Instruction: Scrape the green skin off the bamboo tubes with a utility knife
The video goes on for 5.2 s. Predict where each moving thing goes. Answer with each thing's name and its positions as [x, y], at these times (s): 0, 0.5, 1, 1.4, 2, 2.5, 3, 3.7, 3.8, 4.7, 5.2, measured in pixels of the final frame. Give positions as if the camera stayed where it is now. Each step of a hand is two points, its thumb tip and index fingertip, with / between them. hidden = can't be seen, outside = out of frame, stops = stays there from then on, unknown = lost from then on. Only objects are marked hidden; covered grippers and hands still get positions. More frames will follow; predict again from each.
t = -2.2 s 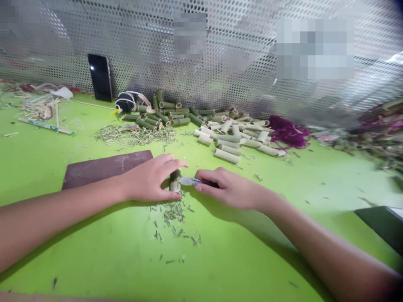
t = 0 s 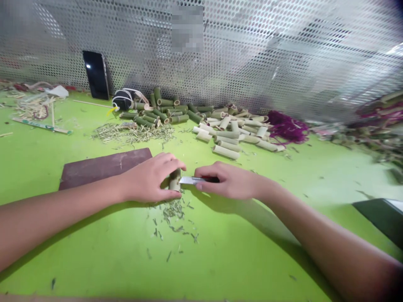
utility knife with dark handle: [198, 180] [192, 176] [210, 165] [192, 173] [187, 175] [186, 175] [197, 180] [187, 172] stops
left hand: [186, 196]/[185, 174] [183, 196]/[187, 165] [185, 197]/[186, 163] [185, 198]/[186, 163] [187, 198]/[185, 168] [186, 197]/[179, 175] [185, 195]/[184, 179] [184, 194]/[182, 169] [185, 195]/[179, 173] [184, 196]/[184, 167] [182, 196]/[176, 175]
right hand: [191, 185]/[200, 192] [182, 183]/[182, 182] [194, 170]/[199, 175] [190, 173]/[193, 177] [183, 176]/[185, 179] [183, 177]/[189, 183] [189, 182]/[194, 191] [183, 174]/[187, 180] stops

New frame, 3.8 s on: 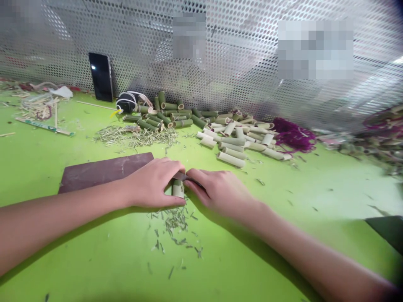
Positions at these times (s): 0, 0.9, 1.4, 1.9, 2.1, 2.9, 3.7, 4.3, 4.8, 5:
left hand: [187, 204]/[182, 180] [187, 204]/[187, 174] [185, 205]/[179, 181] [187, 207]/[179, 181] [187, 204]/[177, 182] [186, 205]/[189, 174] [187, 204]/[186, 185] [185, 202]/[189, 168] [186, 202]/[181, 177] [186, 203]/[189, 169]
right hand: [186, 182]/[190, 188] [187, 181]/[190, 186] [187, 183]/[191, 189] [186, 184]/[191, 189] [185, 184]/[191, 190] [186, 182]/[185, 185] [189, 188]/[193, 196] [187, 180]/[188, 186] [187, 183]/[189, 186] [188, 188]/[183, 182]

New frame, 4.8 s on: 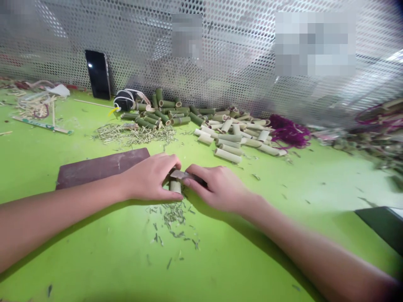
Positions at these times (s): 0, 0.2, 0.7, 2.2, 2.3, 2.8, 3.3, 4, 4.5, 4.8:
utility knife with dark handle: [190, 177] [190, 179] [196, 175] [186, 181] [187, 181] [187, 185] [188, 180] [194, 174] [187, 178] [187, 177]
left hand: [184, 197]/[179, 173] [185, 199]/[187, 165] [185, 199]/[189, 166] [187, 200]/[175, 182] [186, 200]/[176, 182] [184, 200]/[178, 179] [188, 202]/[180, 178] [184, 192]/[179, 170] [189, 195]/[178, 178] [188, 194]/[179, 176]
right hand: [185, 180]/[187, 182] [187, 184]/[181, 179] [189, 179]/[184, 180] [182, 183]/[188, 189] [181, 184]/[188, 191] [183, 186]/[192, 195] [186, 181]/[192, 188] [194, 175]/[195, 180] [185, 178]/[190, 184] [184, 178]/[190, 184]

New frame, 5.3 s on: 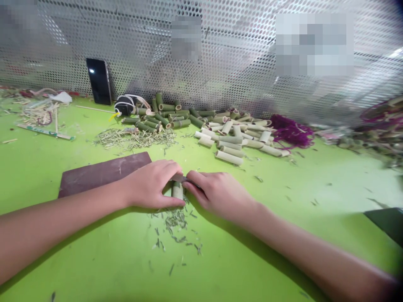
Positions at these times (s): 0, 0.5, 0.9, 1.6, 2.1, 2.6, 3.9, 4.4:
utility knife with dark handle: [188, 180] [196, 188] [191, 181] [192, 183] [192, 179] [190, 179] [194, 190] [190, 179]
left hand: [188, 205]/[180, 181] [185, 203]/[184, 187] [186, 202]/[189, 172] [188, 203]/[180, 184] [189, 204]/[189, 172] [187, 204]/[182, 179] [188, 206]/[182, 186] [188, 206]/[191, 172]
right hand: [184, 183]/[191, 191] [187, 190]/[195, 200] [188, 182]/[190, 186] [185, 184]/[190, 192] [189, 180]/[188, 185] [186, 182]/[188, 189] [188, 191]/[194, 200] [186, 181]/[185, 183]

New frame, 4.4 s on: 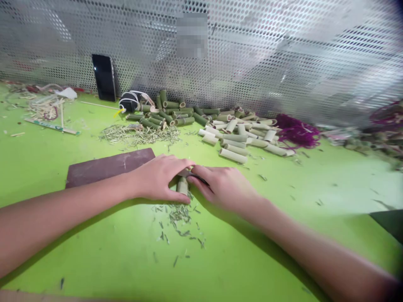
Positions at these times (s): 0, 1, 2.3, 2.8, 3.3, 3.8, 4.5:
utility knife with dark handle: [195, 176] [193, 178] [193, 178] [193, 178] [201, 187] [194, 179] [197, 180]
left hand: [192, 203]/[195, 169] [191, 201]/[184, 178] [189, 201]/[186, 175] [190, 202]/[182, 177] [190, 202]/[186, 180] [190, 201]/[180, 181] [190, 201]/[188, 176]
right hand: [190, 178]/[189, 180] [190, 180]/[192, 186] [189, 179]/[194, 186] [188, 180]/[191, 185] [194, 186]/[200, 195] [189, 181]/[191, 187] [192, 182]/[196, 189]

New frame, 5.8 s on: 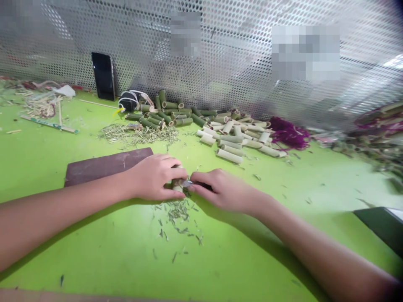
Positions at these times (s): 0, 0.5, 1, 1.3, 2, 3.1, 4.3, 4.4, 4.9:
short green bamboo tube: [177, 184] [178, 181] [177, 180] [177, 185] [177, 180] [180, 185] [183, 189] stops
utility knife with dark handle: [196, 184] [195, 186] [193, 188] [194, 188] [193, 189] [190, 178] [198, 183] [201, 188] [194, 180]
left hand: [186, 197]/[181, 183] [186, 197]/[179, 184] [187, 194]/[185, 179] [184, 188]/[181, 188] [171, 158]/[159, 166] [185, 200]/[183, 173] [191, 201]/[191, 185] [190, 201]/[192, 184] [188, 202]/[197, 171]
right hand: [186, 185]/[190, 193] [185, 187]/[191, 195] [187, 189]/[193, 197] [187, 189]/[194, 197] [187, 189]/[196, 197] [187, 180]/[193, 186] [191, 185]/[195, 193] [193, 189]/[198, 198] [191, 181]/[191, 184]

